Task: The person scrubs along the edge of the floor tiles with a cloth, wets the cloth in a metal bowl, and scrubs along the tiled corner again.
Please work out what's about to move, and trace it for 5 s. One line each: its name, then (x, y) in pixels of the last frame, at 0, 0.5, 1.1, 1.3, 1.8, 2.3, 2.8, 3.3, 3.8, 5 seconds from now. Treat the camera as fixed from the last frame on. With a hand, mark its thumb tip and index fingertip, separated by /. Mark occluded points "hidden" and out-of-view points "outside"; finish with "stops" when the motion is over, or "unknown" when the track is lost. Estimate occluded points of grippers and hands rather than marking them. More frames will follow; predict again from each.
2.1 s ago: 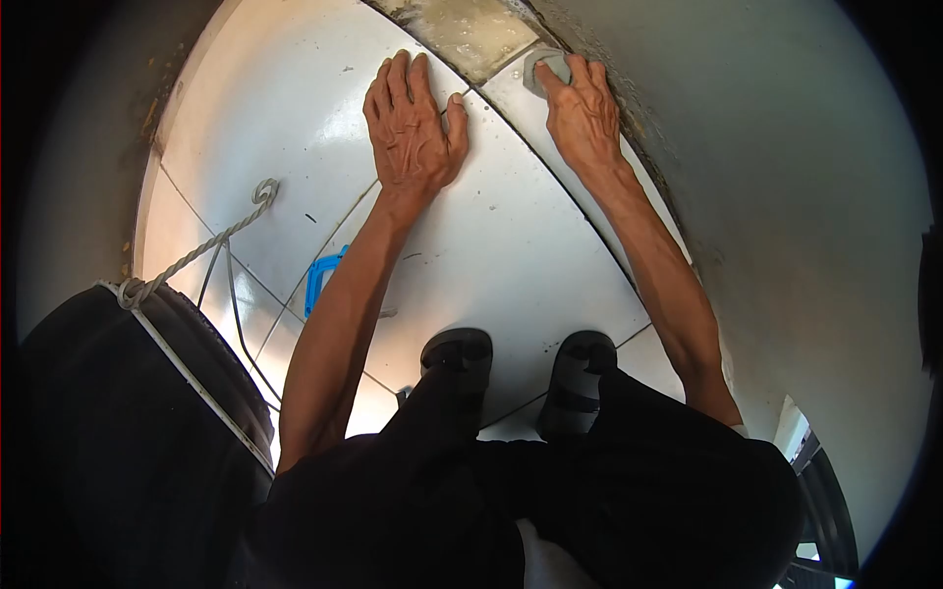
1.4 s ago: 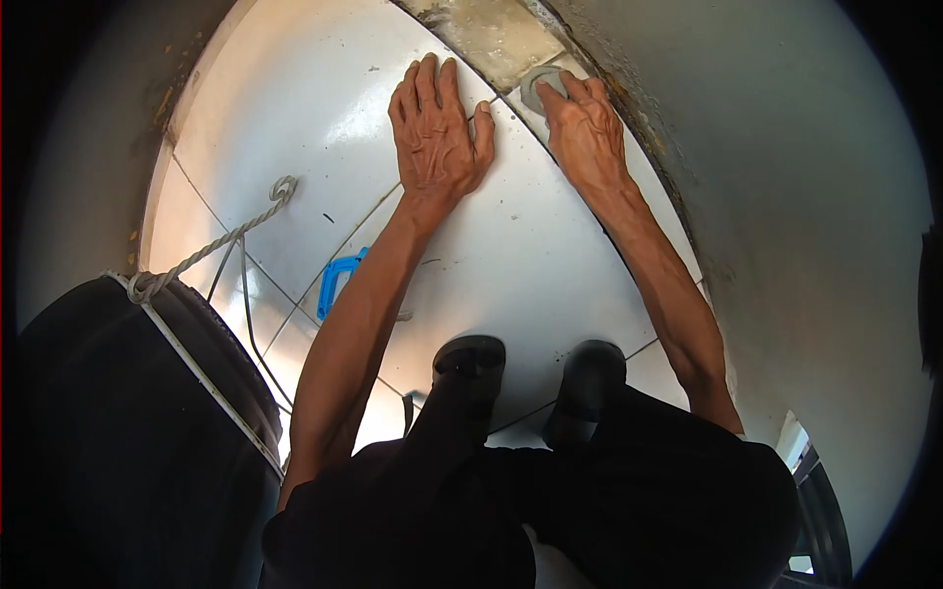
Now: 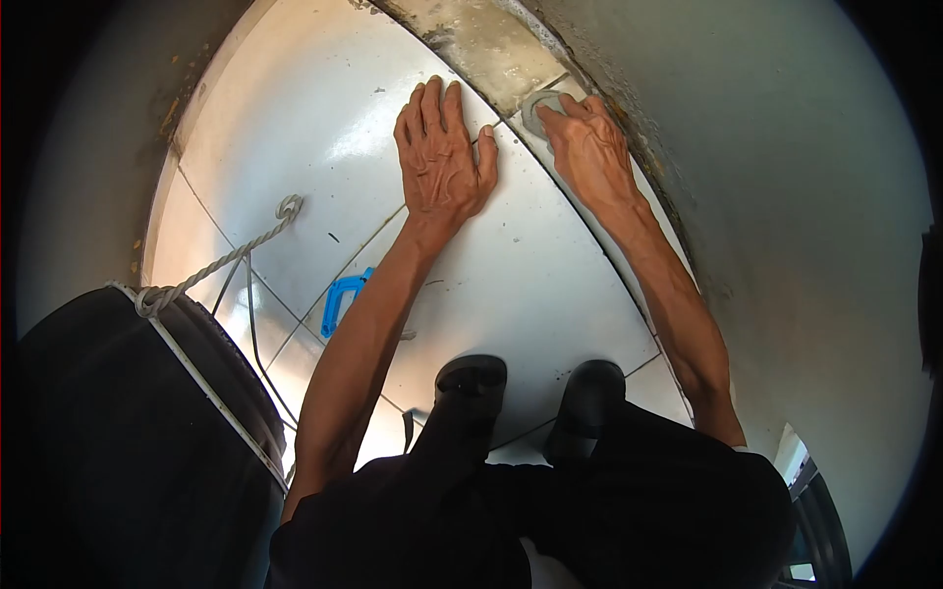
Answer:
grey cloth wrapped around a white sponge: (544, 112) (537, 118) (570, 96) (560, 107) (562, 107) (565, 100) (549, 108) (550, 107) (564, 98) (564, 89)

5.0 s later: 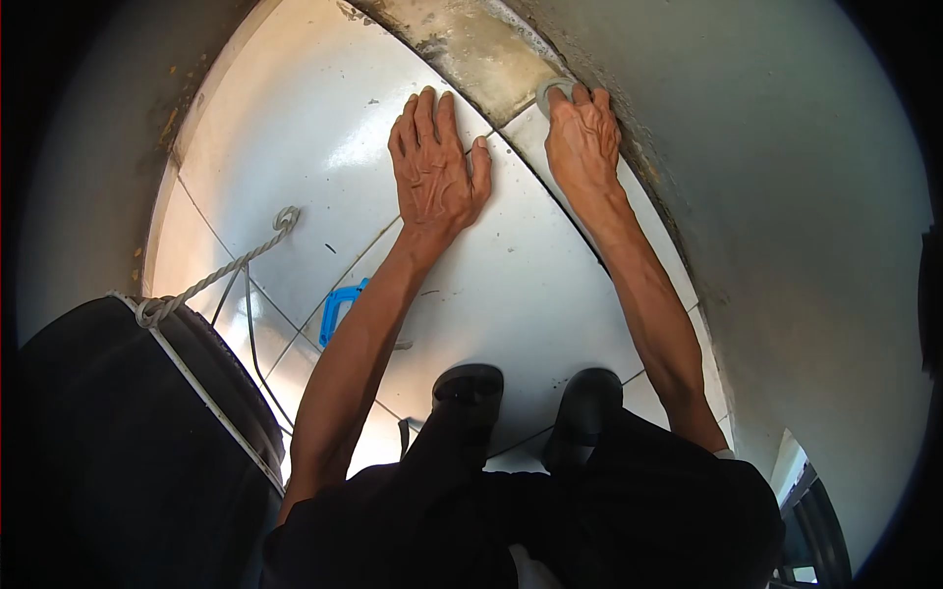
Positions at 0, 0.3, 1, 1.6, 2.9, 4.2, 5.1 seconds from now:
grey cloth wrapped around a white sponge: (557, 97) (560, 95) (552, 114) (532, 125) (553, 109) (622, 211) (743, 441)
right hand: (562, 118)/(562, 109) (565, 114)/(563, 107) (563, 125)/(558, 109) (553, 143)/(533, 121) (568, 125)/(560, 108) (627, 226)/(621, 202) (760, 448)/(764, 424)

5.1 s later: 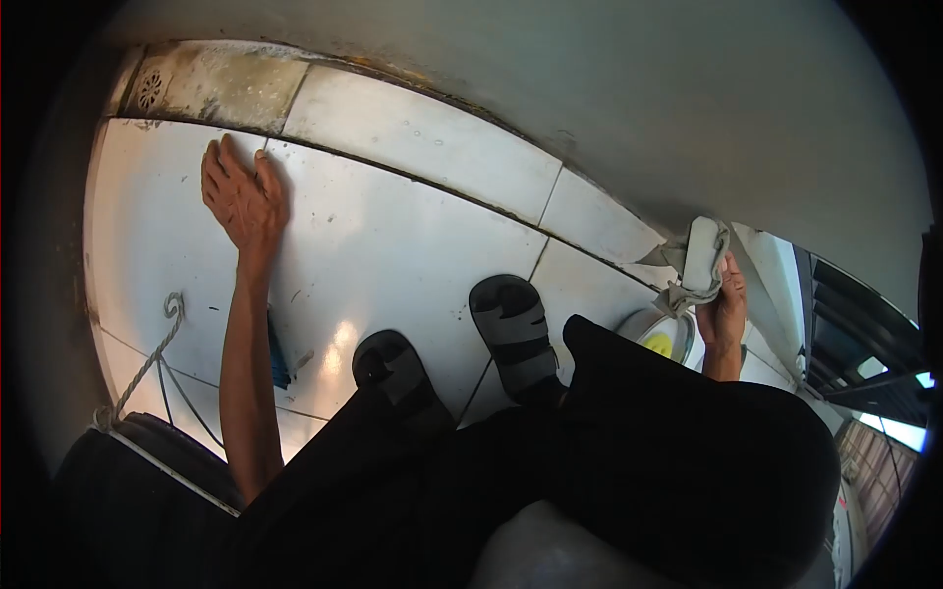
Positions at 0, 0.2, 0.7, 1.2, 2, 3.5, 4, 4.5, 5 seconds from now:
grey cloth wrapped around a white sponge: (697, 265) (731, 333) (680, 389) (630, 375) stops
right hand: (720, 261)/(710, 236) (747, 339)/(734, 321) (705, 377)/(688, 362) (650, 359)/(631, 360) (636, 353)/(623, 363) (628, 375)/(634, 376) (635, 373)/(637, 374) (631, 364)/(631, 379) (635, 356)/(633, 361)

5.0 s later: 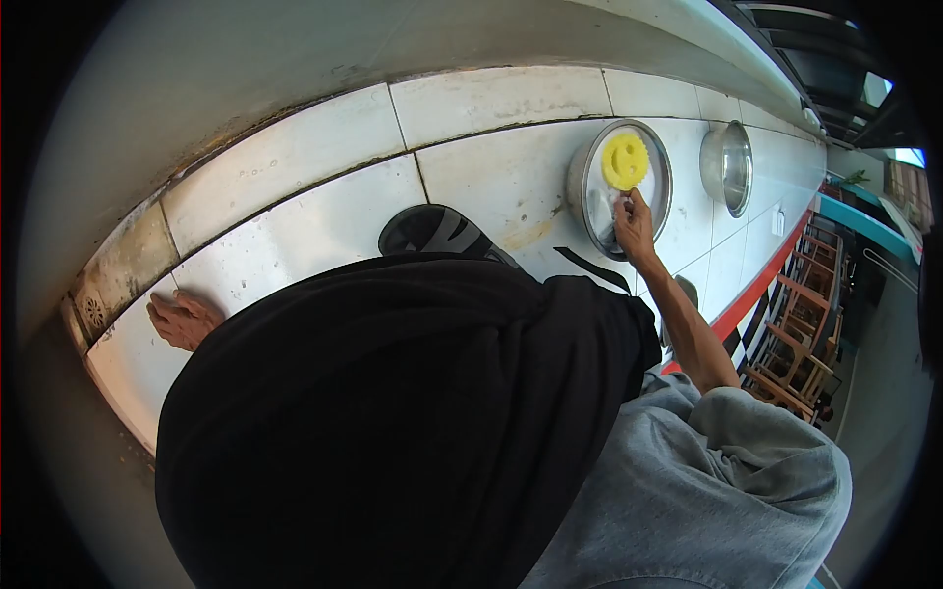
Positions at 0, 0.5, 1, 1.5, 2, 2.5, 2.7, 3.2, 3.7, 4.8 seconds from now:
grey cloth wrapped around a white sponge: (613, 212) (614, 219) (612, 212) (615, 221) (508, 185) (306, 150) (174, 212) (160, 244) (150, 253) (177, 219)
right hand: (612, 196)/(614, 201) (593, 231)/(606, 217) (598, 220)/(616, 197) (602, 222)/(607, 198) (623, 228)/(619, 193) (329, 158)/(293, 136) (195, 215)/(171, 209) (171, 235)/(156, 246) (166, 244)/(148, 258) (198, 218)/(178, 225)

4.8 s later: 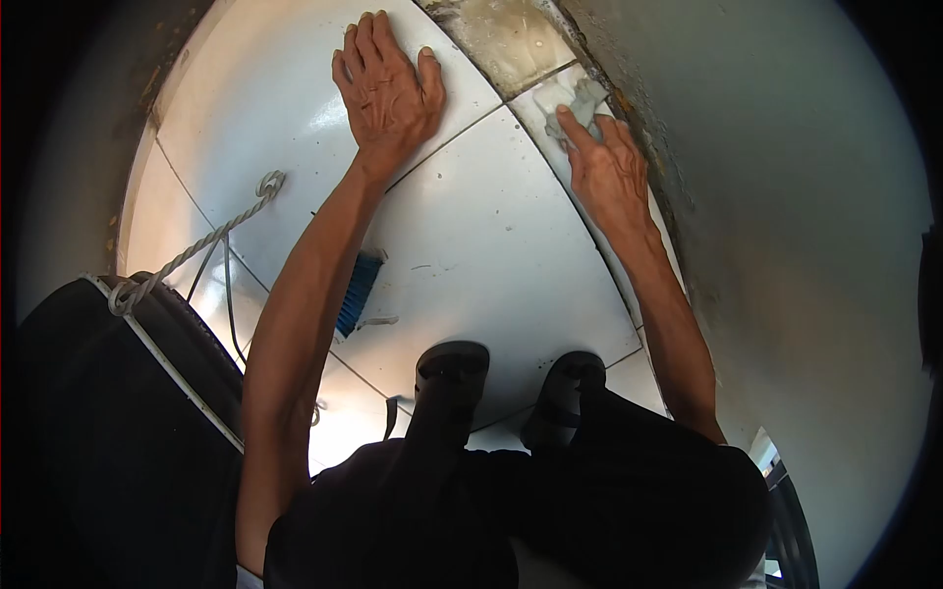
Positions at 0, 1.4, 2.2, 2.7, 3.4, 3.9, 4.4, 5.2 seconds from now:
grey cloth wrapped around a white sponge: (573, 107) (504, 5) outside outside (522, 20) (495, 25) (488, 2) outside
right hand: (577, 143)/(565, 107) (501, 27)/outside (494, 33)/outside (500, 28)/outside (514, 43)/(496, 8) (499, 56)/(477, 16) (486, 38)/(474, 1) outside

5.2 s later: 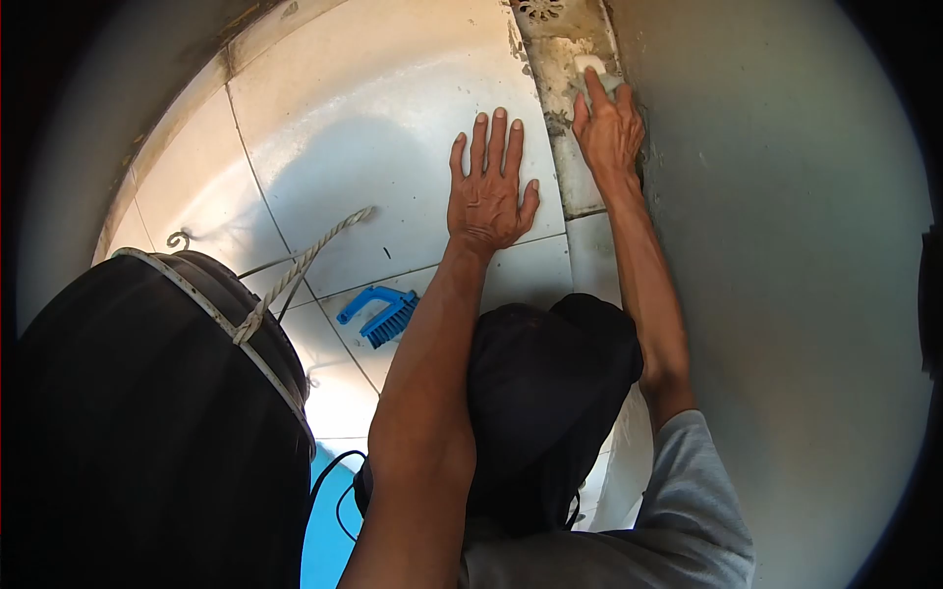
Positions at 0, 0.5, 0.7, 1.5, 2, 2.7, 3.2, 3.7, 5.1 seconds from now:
grey cloth wrapped around a white sponge: (595, 78) (605, 155) (594, 47) (592, 161) (583, 151) (607, 177) (599, 153) (602, 137) (576, 130)
right hand: (580, 96)/(588, 68) (590, 177)/(596, 144) (576, 66)/(587, 47) (574, 183)/(578, 143) (585, 180)/(577, 145) (593, 204)/(592, 168) (585, 184)/(592, 149) (592, 171)/(595, 127) (571, 159)/(565, 120)

